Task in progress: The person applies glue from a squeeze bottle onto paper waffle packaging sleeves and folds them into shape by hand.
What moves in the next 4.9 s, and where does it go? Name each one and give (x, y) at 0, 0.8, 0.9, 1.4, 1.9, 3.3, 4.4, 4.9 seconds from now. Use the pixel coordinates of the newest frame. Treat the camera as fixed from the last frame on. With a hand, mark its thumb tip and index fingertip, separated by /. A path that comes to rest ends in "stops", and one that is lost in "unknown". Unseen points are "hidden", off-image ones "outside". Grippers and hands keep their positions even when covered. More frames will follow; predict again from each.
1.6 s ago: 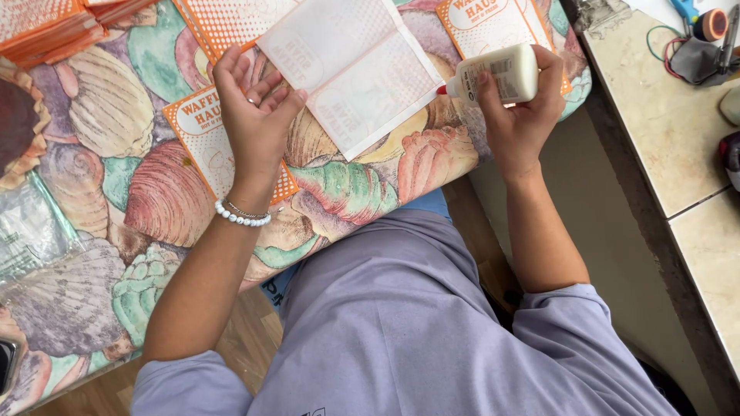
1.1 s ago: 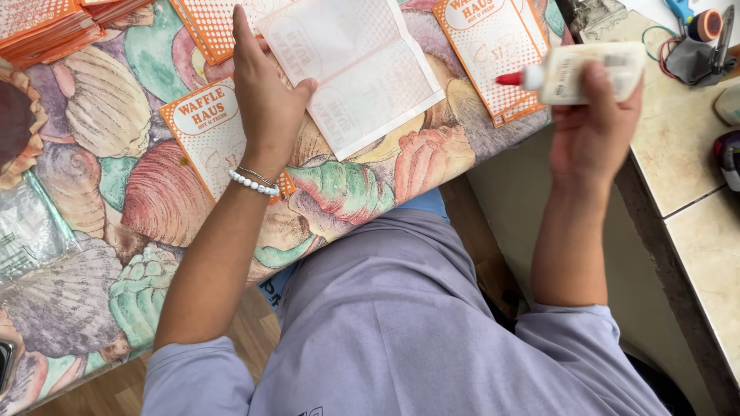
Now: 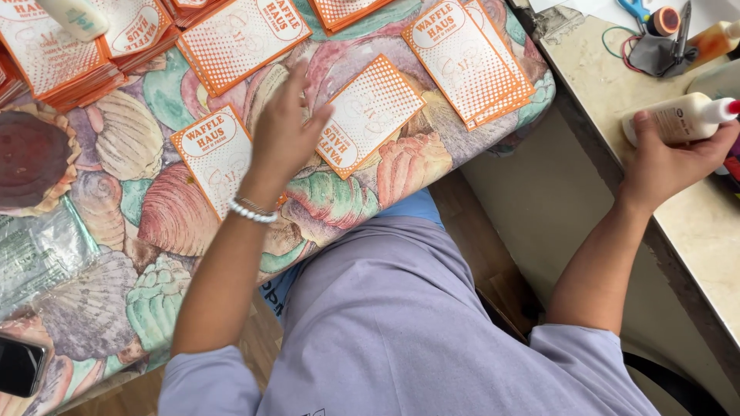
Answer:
white glue bottle with red tip: (678, 120) (640, 116) stops
orange and white paper waffle sleeve: (368, 116) (334, 163) (311, 176) (289, 191) (228, 198) (298, 166) (309, 168) (245, 173)
left hand: (331, 107)/(307, 61) (346, 197)/(332, 174) (308, 201)/(295, 169) (275, 174)/(275, 169) (273, 185)/(270, 175) (236, 151)/(246, 148) (249, 156)/(257, 156) (252, 157)/(258, 151)
right hand: (641, 112)/(699, 114) (356, 138)/(413, 49) (342, 150)/(391, 65) (354, 146)/(390, 89) (278, 186)/(280, 155) (414, 128)/(453, 74) (410, 111)/(445, 66) (270, 147)/(280, 141)

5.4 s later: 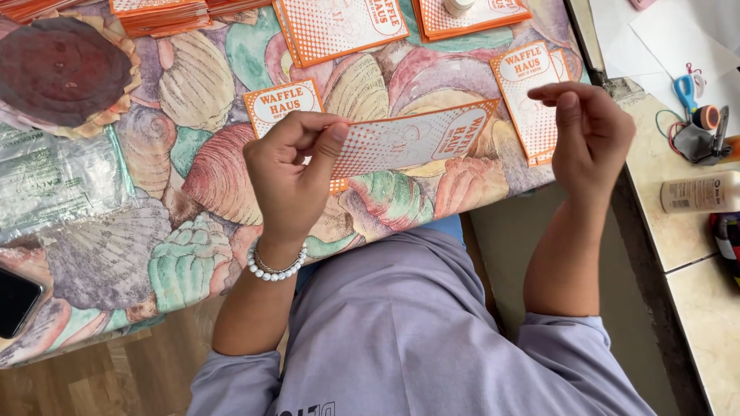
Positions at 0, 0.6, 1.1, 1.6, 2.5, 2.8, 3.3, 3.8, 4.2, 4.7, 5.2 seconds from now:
white glue bottle with red tip: (702, 193) (702, 193) (702, 193) (702, 193) (702, 193) (702, 193) (702, 193) (702, 193) (702, 193) (710, 192) (701, 174)
orange and white paper waffle sleeve: (407, 141) (400, 116) (458, 109) (456, 102) (553, 79) stops
orange and white paper waffle sleeve: (284, 113) (284, 113) (284, 113) (284, 113) (384, 113) (407, 103) (384, 98) (424, 94) (437, 96) (454, 102) (454, 98)
left hand: (341, 124)/(341, 126) (286, 124)/(297, 125) (365, 152)/(374, 140) (367, 151)/(381, 131) (344, 189)/(326, 143) (271, 183)/(225, 142) (337, 140)/(337, 124) (371, 146)/(373, 111) (379, 121)/(398, 98) (375, 141)/(395, 115) (378, 153)/(389, 122)
right hand: (567, 92)/(544, 90) (492, 136)/(502, 92) (475, 153)/(499, 120) (479, 139)/(531, 104) (362, 198)/(358, 165) (354, 192)/(336, 178) (402, 135)/(421, 99) (490, 115)/(500, 103) (618, 159)/(633, 157) (671, 181)/(718, 185) (661, 191)/(697, 195)

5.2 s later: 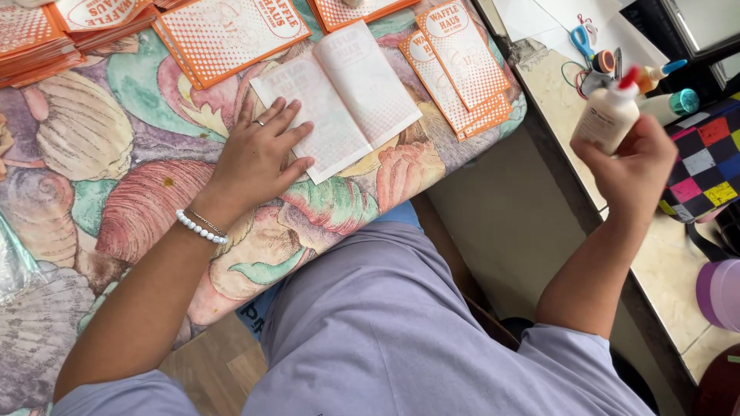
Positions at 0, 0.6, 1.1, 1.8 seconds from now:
white glue bottle with red tip: (606, 118) (486, 87) (358, 147) (350, 152)
orange and white paper waffle sleeve: (341, 101) (336, 99) (329, 95) (326, 97)
left hand: (309, 162)/(312, 127) (313, 153)/(296, 106) (317, 167)/(296, 107) (323, 175)/(295, 107)
right hand: (578, 139)/(607, 137) (500, 84)/(480, 85) (346, 151)/(369, 140) (339, 151)/(363, 143)

